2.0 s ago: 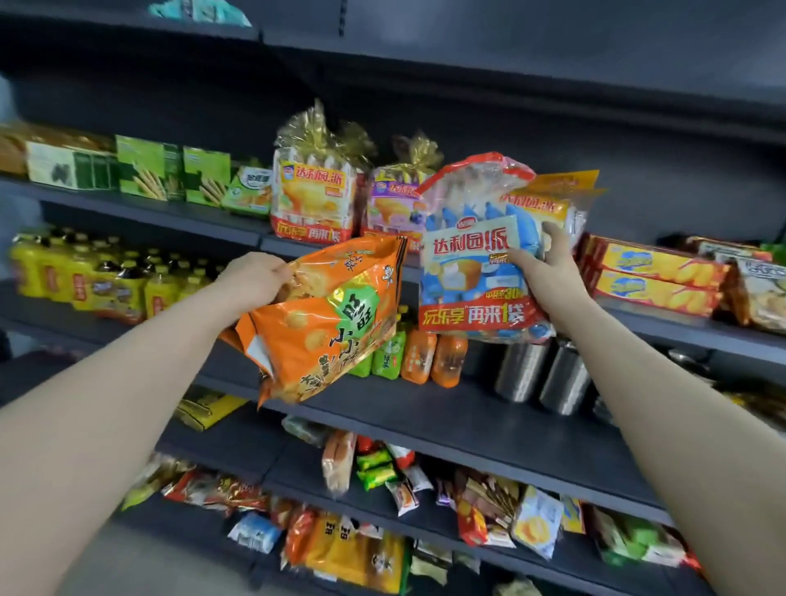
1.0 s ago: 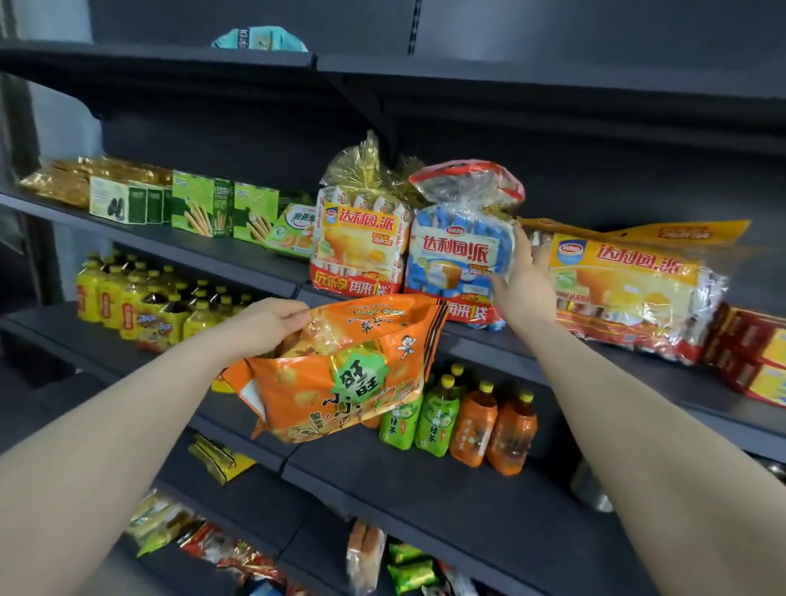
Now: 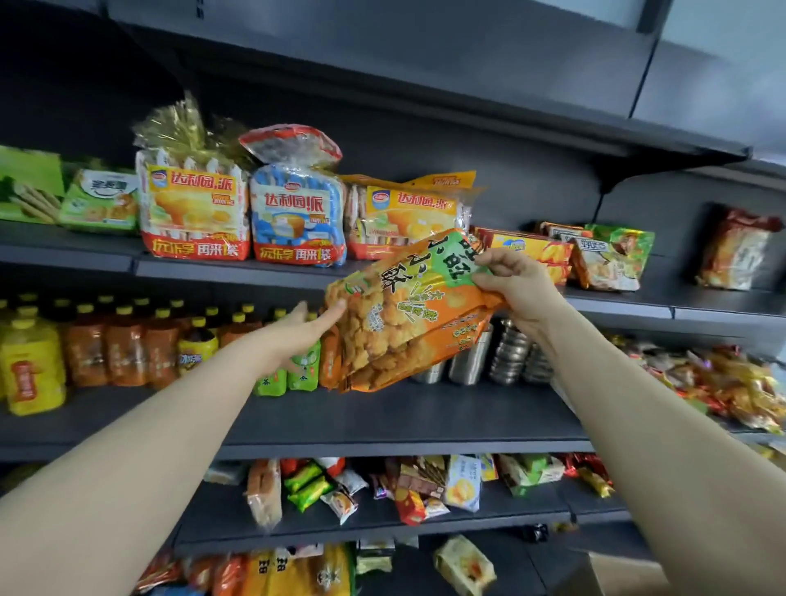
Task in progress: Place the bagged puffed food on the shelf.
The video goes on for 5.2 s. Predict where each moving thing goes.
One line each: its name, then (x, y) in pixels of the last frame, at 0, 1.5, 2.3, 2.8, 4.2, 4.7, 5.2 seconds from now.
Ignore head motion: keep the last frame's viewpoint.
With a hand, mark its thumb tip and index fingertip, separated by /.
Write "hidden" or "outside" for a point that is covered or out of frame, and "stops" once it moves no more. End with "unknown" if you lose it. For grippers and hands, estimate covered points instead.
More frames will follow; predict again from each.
orange Want Want puffs bag: (411, 310) outside outside outside outside outside outside
left hand: (346, 299)/(316, 306) (763, 369)/outside outside outside outside outside (745, 284)/(727, 271)
right hand: (472, 282)/(477, 267) outside outside outside outside outside outside

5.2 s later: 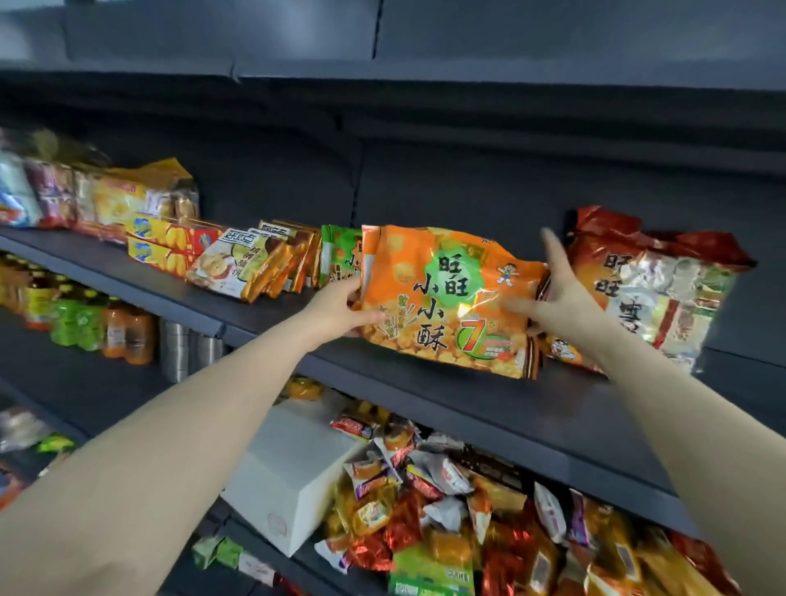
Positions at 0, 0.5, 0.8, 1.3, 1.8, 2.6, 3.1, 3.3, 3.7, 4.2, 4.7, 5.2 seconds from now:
orange Want Want puffs bag: (452, 299) (431, 295) (482, 301) (475, 295) (491, 291) stops
left hand: (386, 316)/(380, 291) (360, 305)/(354, 275) (379, 299)/(387, 259) (385, 297)/(393, 254) (349, 268)/(349, 242) outside outside outside outside outside outside outside
right hand: (499, 300)/(528, 242) (466, 270)/(480, 275) (525, 281)/(534, 270) (522, 283)/(528, 270) (424, 240)/(426, 230) outside outside outside outside outside outside outside

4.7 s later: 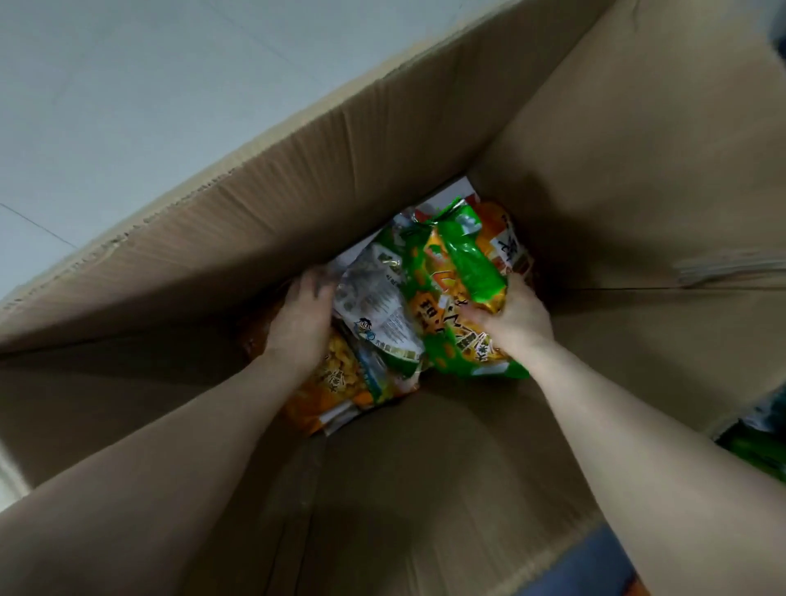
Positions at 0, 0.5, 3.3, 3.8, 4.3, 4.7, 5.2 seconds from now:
left hand: (325, 323)/(336, 273) (315, 360)/(350, 334) unknown
right hand: (459, 309)/(494, 282) (444, 300)/(500, 267) unknown

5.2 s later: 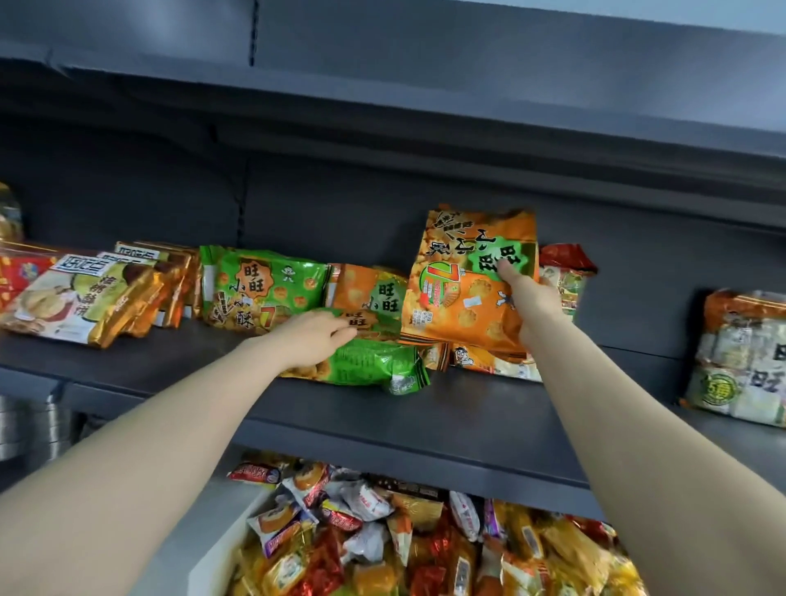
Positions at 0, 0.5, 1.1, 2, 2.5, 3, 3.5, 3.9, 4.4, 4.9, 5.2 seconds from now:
green Want Want puffs bag: (356, 361) (364, 365) (330, 364) (239, 301) (244, 301) (228, 297) (236, 296) (247, 311) (210, 336) hidden hidden
orange Want Want puffs bag: (470, 283) (453, 313) (448, 327) (402, 305) (397, 331) (383, 328) (389, 326) (404, 333) (294, 375) hidden hidden
left hand: (354, 330)/(350, 335) (366, 370)/(375, 329) (340, 314)/(330, 292) (255, 281)/(256, 262) (265, 277)/(281, 244) (271, 345)/(292, 274) (300, 314)/(296, 272) (277, 333)/(263, 297) outside unknown
right hand: (496, 259)/(513, 279) (459, 300)/(492, 274) (445, 304)/(473, 282) (399, 285)/(432, 254) (404, 318)/(413, 277) (365, 326)/(387, 281) (391, 287)/(395, 275) (331, 313)/(335, 294) outside unknown

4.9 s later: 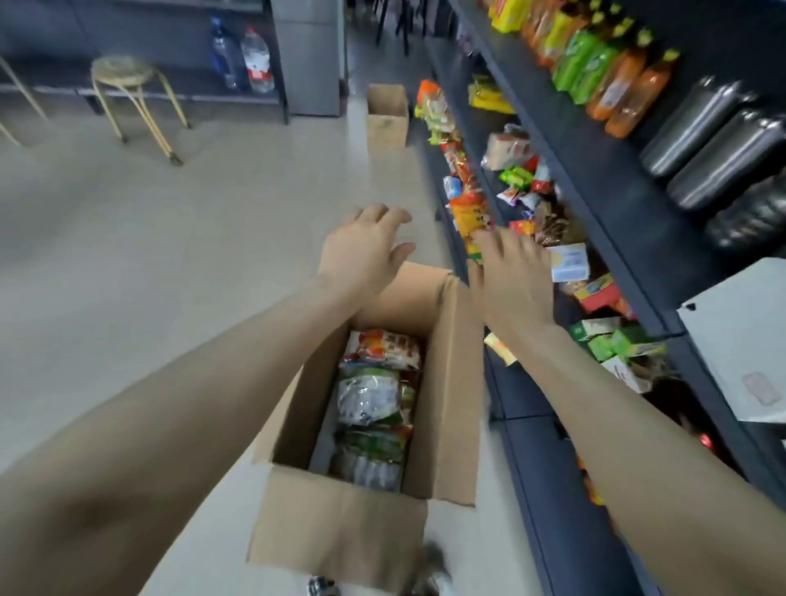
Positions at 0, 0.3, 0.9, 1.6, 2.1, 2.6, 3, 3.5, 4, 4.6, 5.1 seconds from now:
red-orange snow rice cracker bag: (382, 349) (382, 349) (382, 349) (386, 349) (383, 362) (376, 385) (375, 387) (381, 370) (401, 388) (391, 438) (394, 440)
left hand: (408, 242)/(404, 214) (356, 330)/(353, 310) (352, 400)/(349, 385) (363, 374)/(365, 352) (364, 353)/(353, 356) (369, 384)/(352, 379) (365, 379)/(351, 374) (362, 364)/(353, 365) (366, 369)/(363, 355) (361, 376)/(368, 367) (370, 398)/(395, 401)
right hand: (477, 263)/(483, 243) (413, 325)/(414, 306) (398, 382)/(400, 367) (398, 373)/(389, 346) (394, 379)/(386, 355) (391, 405)/(381, 386) (385, 379)/(401, 369) (396, 344)/(418, 340) (400, 361)/(419, 363) (397, 411)/(412, 414) (388, 427)/(402, 434)

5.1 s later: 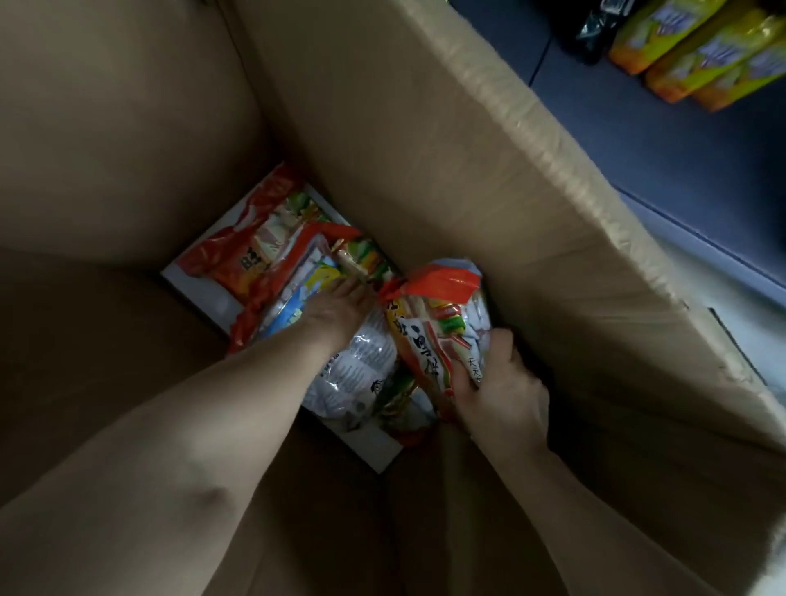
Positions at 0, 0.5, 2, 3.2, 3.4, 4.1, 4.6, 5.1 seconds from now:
red-orange snow rice cracker bag: (440, 334) (426, 354) (466, 411) (352, 371) (373, 404) hidden hidden hidden
red-orange snow rice cracker bag: (338, 338) (331, 350) (241, 307) (191, 268) (182, 261) hidden hidden hidden
left hand: (339, 330)/(370, 285) (318, 348)/(338, 323) (183, 367)/(229, 317) unknown
right hand: (451, 360)/(486, 343) (448, 366)/(477, 343) (480, 457)/(537, 431) (366, 376)/(393, 354) (382, 402)/(416, 376) unknown

